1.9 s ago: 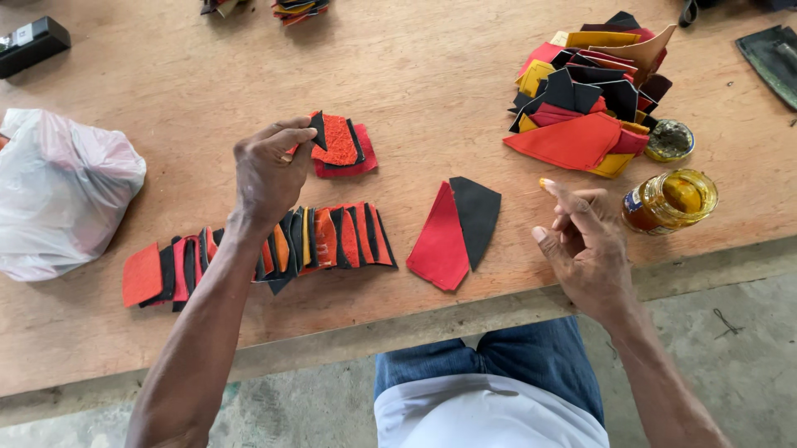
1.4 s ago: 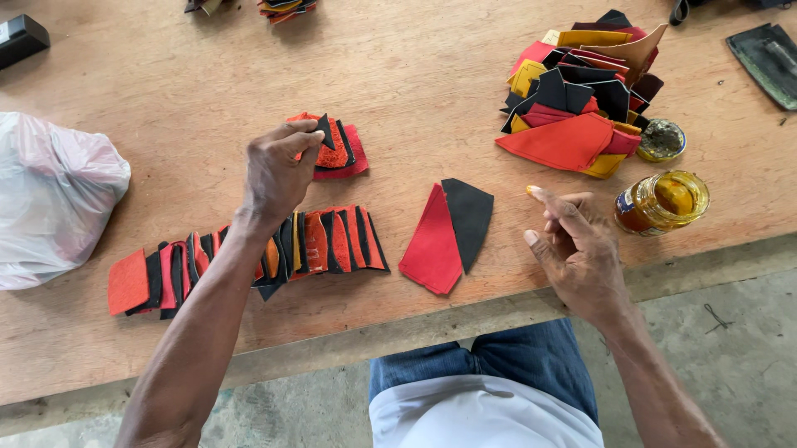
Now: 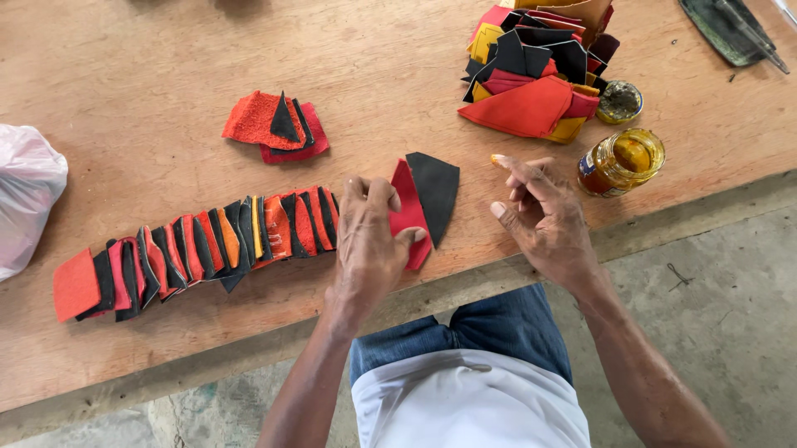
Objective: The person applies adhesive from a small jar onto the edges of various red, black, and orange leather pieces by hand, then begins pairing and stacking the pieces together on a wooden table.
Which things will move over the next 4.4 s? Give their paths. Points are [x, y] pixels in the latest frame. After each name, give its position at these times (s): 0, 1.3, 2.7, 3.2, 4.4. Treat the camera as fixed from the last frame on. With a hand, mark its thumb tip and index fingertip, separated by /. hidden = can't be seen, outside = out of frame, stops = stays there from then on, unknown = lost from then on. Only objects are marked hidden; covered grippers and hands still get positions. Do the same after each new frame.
red leather piece: [408, 218] [404, 240] [403, 246] [407, 250] [232, 111]
left hand: [421, 233]/[393, 204] [410, 235]/[409, 174] [405, 245]/[398, 167] [409, 260]/[411, 180] [246, 125]/[236, 110]
right hand: [491, 209]/[496, 161] [441, 229]/[431, 144] [457, 206]/[420, 150] [442, 211]/[428, 127] [511, 206]/[503, 172]

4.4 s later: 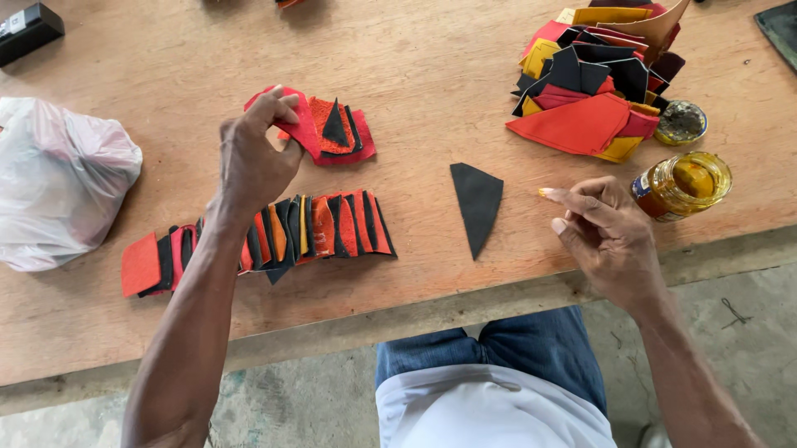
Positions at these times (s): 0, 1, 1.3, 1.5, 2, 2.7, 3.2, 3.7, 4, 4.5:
red leather piece: [293, 121] [311, 121] [314, 128] [305, 121] stops
large black leather triangle: [477, 203] [477, 203] [477, 203] [477, 203] [486, 209] [490, 218] [467, 257] [469, 261] stops
small glass jar of yellow adhesive: [680, 187] [680, 187] [680, 187] [680, 187] [680, 187] [680, 187] [614, 180] [600, 185] stops
left hand: [297, 133]/[290, 118] [310, 144]/[316, 108] [296, 145]/[316, 130] [303, 137]/[325, 126] [471, 205]/[507, 149] [469, 230]/[447, 206] [450, 276]/[439, 259] [456, 281]/[455, 242] [455, 283]/[459, 234] [451, 289]/[462, 227]
right hand: [552, 225]/[547, 190] [546, 226]/[541, 193] [548, 224]/[542, 192] [588, 239]/[581, 209] [693, 234]/[697, 174] [666, 215]/[677, 166] [599, 231]/[609, 185] [633, 245]/[640, 193] [705, 248]/outside [498, 306]/[521, 188]

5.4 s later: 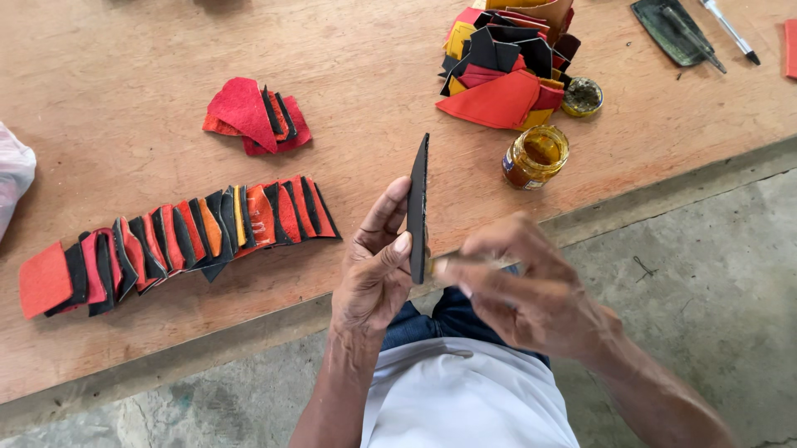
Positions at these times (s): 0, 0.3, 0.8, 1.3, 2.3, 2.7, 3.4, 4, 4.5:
large black leather triangle: [417, 209] [405, 203] [392, 197] [400, 212] [416, 233] [397, 214] [316, 180] [240, 108] [247, 112]
left hand: [406, 240]/[404, 188] [399, 234]/[392, 181] [386, 227]/[378, 176] [393, 241]/[388, 184] [404, 262]/[405, 201] [392, 242]/[385, 185] [319, 213]/[286, 155] [224, 115]/[226, 102] [221, 126]/[237, 111]
right hand: [455, 281]/[437, 251] [450, 290]/[423, 275] [446, 301]/[412, 281] [451, 235]/[411, 212] [447, 190]/[441, 117] [437, 243]/[407, 199] [446, 293]/[419, 288] [451, 230]/[435, 211] [450, 229]/[435, 207]

